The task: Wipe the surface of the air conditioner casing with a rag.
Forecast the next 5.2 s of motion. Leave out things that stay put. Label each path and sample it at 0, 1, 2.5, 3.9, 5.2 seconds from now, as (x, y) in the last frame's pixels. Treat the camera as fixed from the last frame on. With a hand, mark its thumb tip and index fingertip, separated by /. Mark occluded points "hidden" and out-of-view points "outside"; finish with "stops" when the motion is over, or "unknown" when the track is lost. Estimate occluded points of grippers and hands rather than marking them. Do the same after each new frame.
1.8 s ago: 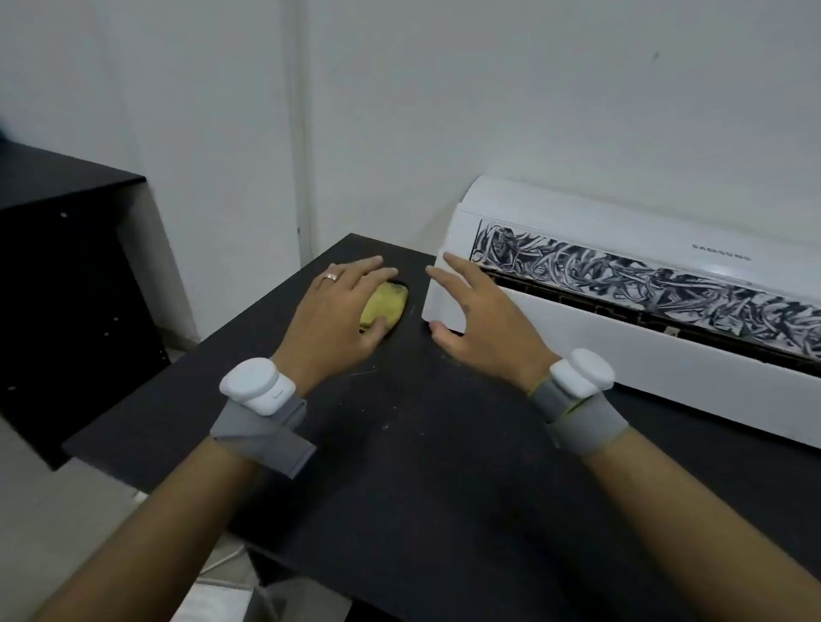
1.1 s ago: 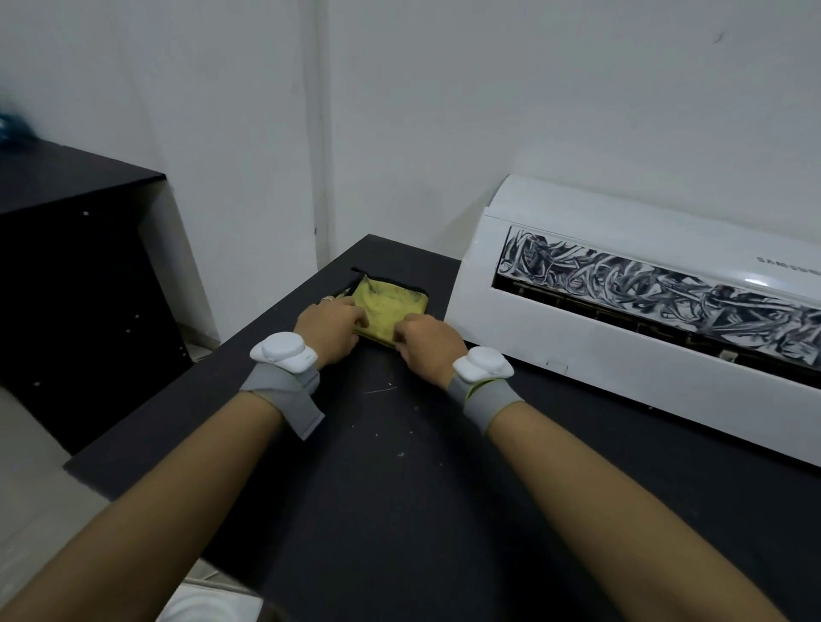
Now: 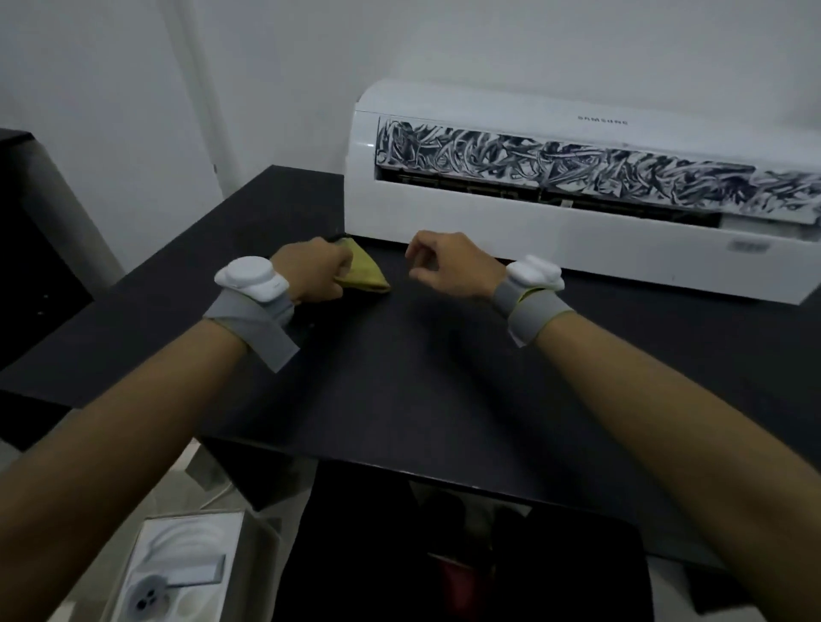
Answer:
yellow-green rag with black trim: (358, 267) (485, 291) (506, 301) (431, 153) (444, 143)
left hand: (336, 287)/(338, 276) (467, 313)/(484, 281) (510, 301)/(487, 278) (435, 103)/(470, 117) (446, 107)/(442, 108)
right hand: (412, 271)/(411, 258) (524, 287)/(509, 279) (505, 287)/(506, 280) (452, 125)/(455, 106) (446, 116)/(443, 99)

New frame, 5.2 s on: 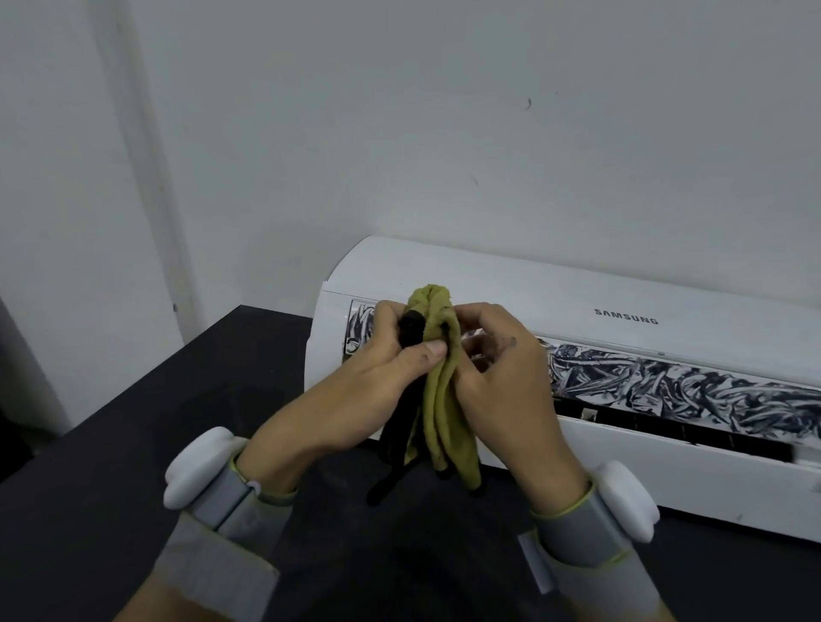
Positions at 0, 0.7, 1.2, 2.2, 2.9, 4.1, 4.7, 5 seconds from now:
yellow-green rag with black trim: (434, 389) (327, 313) (344, 309) (341, 314) (344, 305) (339, 324) (330, 337) (330, 337)
left hand: (436, 345)/(431, 330) (332, 317)/(313, 296) (349, 317)/(333, 299) (352, 321)/(347, 297) (360, 314)/(358, 298) (352, 328)/(349, 314) (348, 342)/(346, 326) (353, 348)/(324, 308)
right hand: (437, 337)/(432, 320) (490, 332)/(489, 297) (458, 317)/(461, 280) (462, 333)/(463, 300) (462, 335)/(462, 303) (456, 335)/(461, 300) stops

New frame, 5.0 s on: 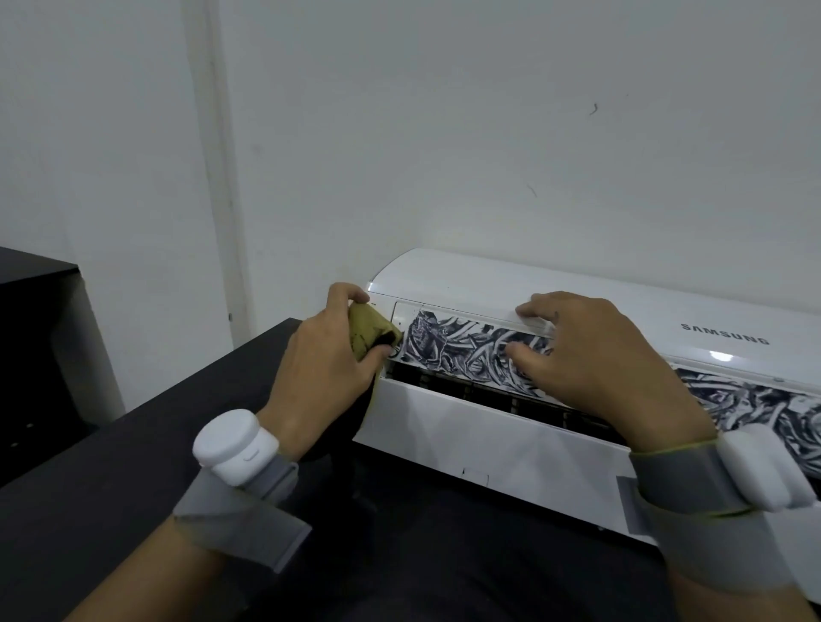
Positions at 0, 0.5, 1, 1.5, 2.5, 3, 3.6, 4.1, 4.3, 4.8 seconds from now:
yellow-green rag with black trim: (368, 333) (370, 342) (373, 347) (374, 320) (372, 342) (384, 306) (390, 319) (405, 305) (422, 307) (373, 332)
left hand: (392, 349)/(364, 302) (391, 361)/(379, 329) (386, 369)/(386, 338) (401, 319)/(378, 298) (404, 353)/(380, 324) (409, 300)/(382, 296) (409, 315)/(386, 305) (425, 312)/(409, 292) (442, 317)/(428, 296) (394, 338)/(383, 319)

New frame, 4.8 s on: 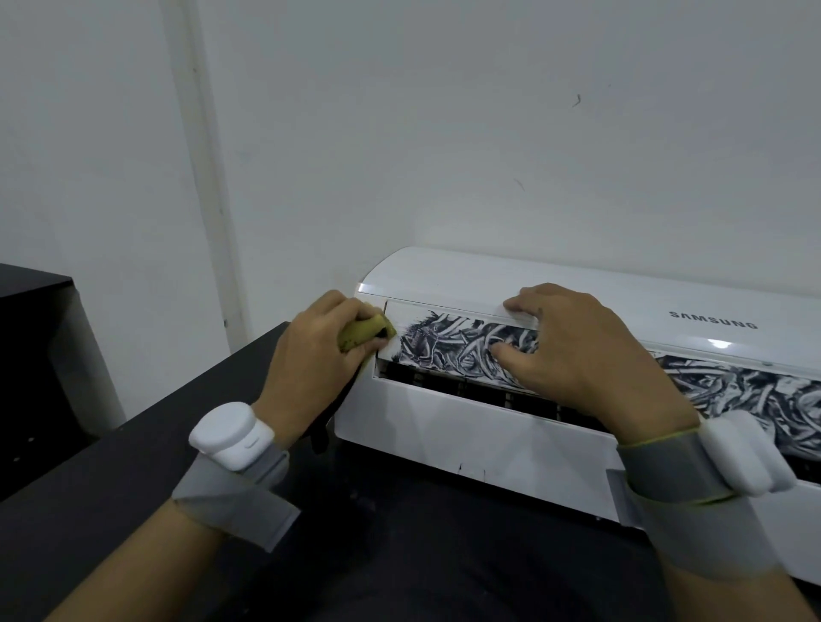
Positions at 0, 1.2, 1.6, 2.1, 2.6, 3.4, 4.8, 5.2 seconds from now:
yellow-green rag with black trim: (363, 333) (370, 341) (379, 325) (357, 339) (357, 316) (359, 332) (423, 304) (413, 298)
left hand: (385, 339)/(372, 320) (397, 340)/(374, 333) (403, 318)/(379, 312) (368, 310)/(363, 312) (334, 300)/(362, 297) (351, 355)/(372, 306) (378, 361)/(378, 303) (386, 368)/(380, 307)
right hand: (490, 339)/(501, 296) (488, 338)/(499, 296) (487, 340)/(499, 297) (297, 406)/(341, 330) (361, 344)/(358, 306) (373, 367)/(369, 331) (411, 303)/(427, 290) (397, 300)/(416, 278)

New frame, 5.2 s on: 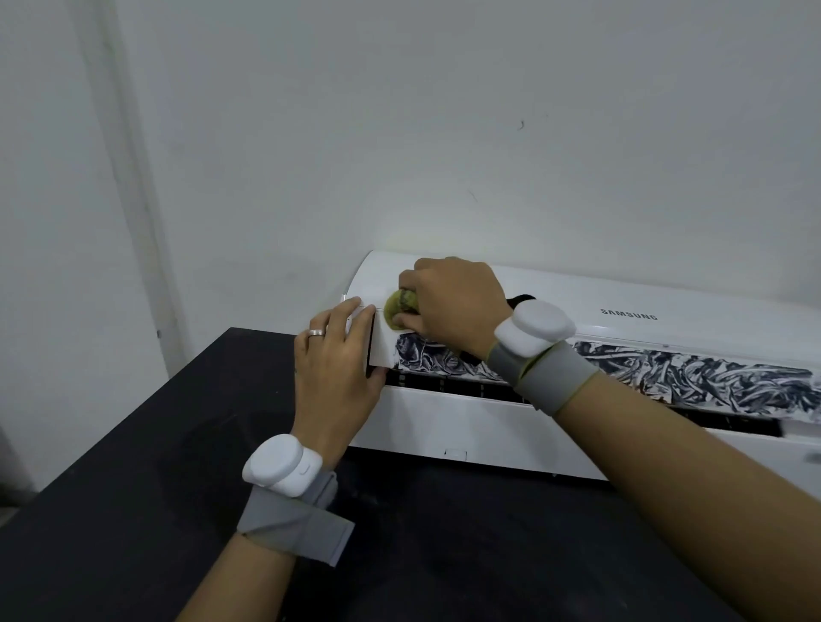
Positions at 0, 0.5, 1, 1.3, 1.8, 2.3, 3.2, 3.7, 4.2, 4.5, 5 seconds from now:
yellow-green rag with black trim: (402, 308) (452, 309) (391, 302) (460, 307) (455, 306) (389, 300) (536, 315) (407, 301) (400, 316) (390, 319) (385, 328)
left hand: (375, 372)/(368, 316) (364, 371)/(369, 313) (371, 366)/(365, 316) (367, 375)/(372, 325) (363, 377)/(371, 328) stops
right hand: (388, 310)/(402, 289) (437, 310)/(451, 294) (381, 304)/(397, 287) (445, 310)/(460, 293) (438, 309)/(455, 290) (381, 302)/(395, 284) (519, 317)/(534, 301) (397, 303)/(411, 284) (394, 315)/(401, 297) (388, 318)/(389, 291) (385, 316)/(370, 289)

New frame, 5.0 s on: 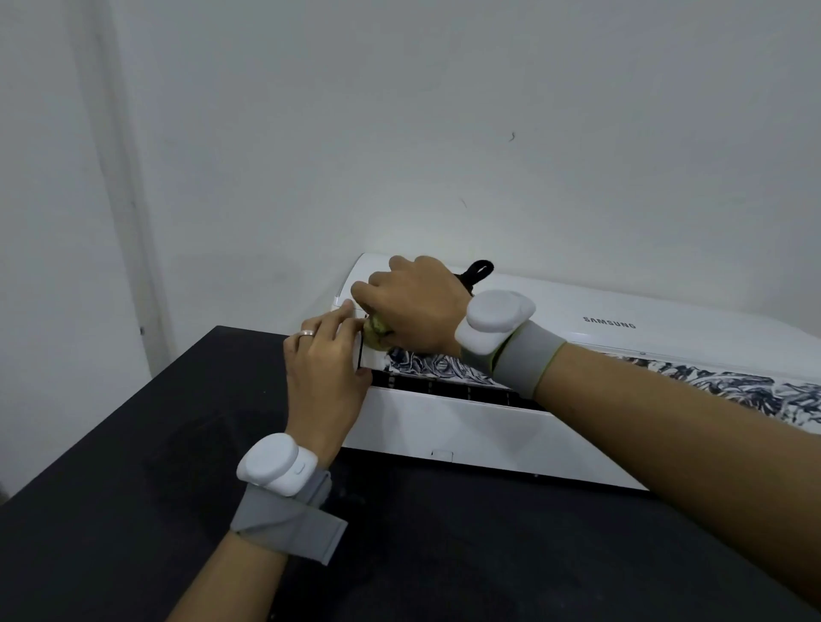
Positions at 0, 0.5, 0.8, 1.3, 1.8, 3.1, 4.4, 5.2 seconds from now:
yellow-green rag with black trim: (377, 331) (379, 321) (381, 287) (381, 291) (369, 302) (335, 326) (381, 368) (382, 361)
left hand: (358, 369)/(359, 334) (390, 334)/(346, 274) (389, 324)/(362, 288) (377, 330)/(371, 303) (385, 347)/(356, 319) (384, 346)/(368, 355) (393, 362)/(379, 359) (393, 352)/(385, 345)
right hand: (377, 319)/(364, 292) (379, 318)/(337, 275) (421, 289)/(436, 181) (532, 353)/(549, 303) (507, 352)/(512, 306) (512, 351)/(516, 307) (508, 354)/(512, 311) (507, 357)/(509, 311)

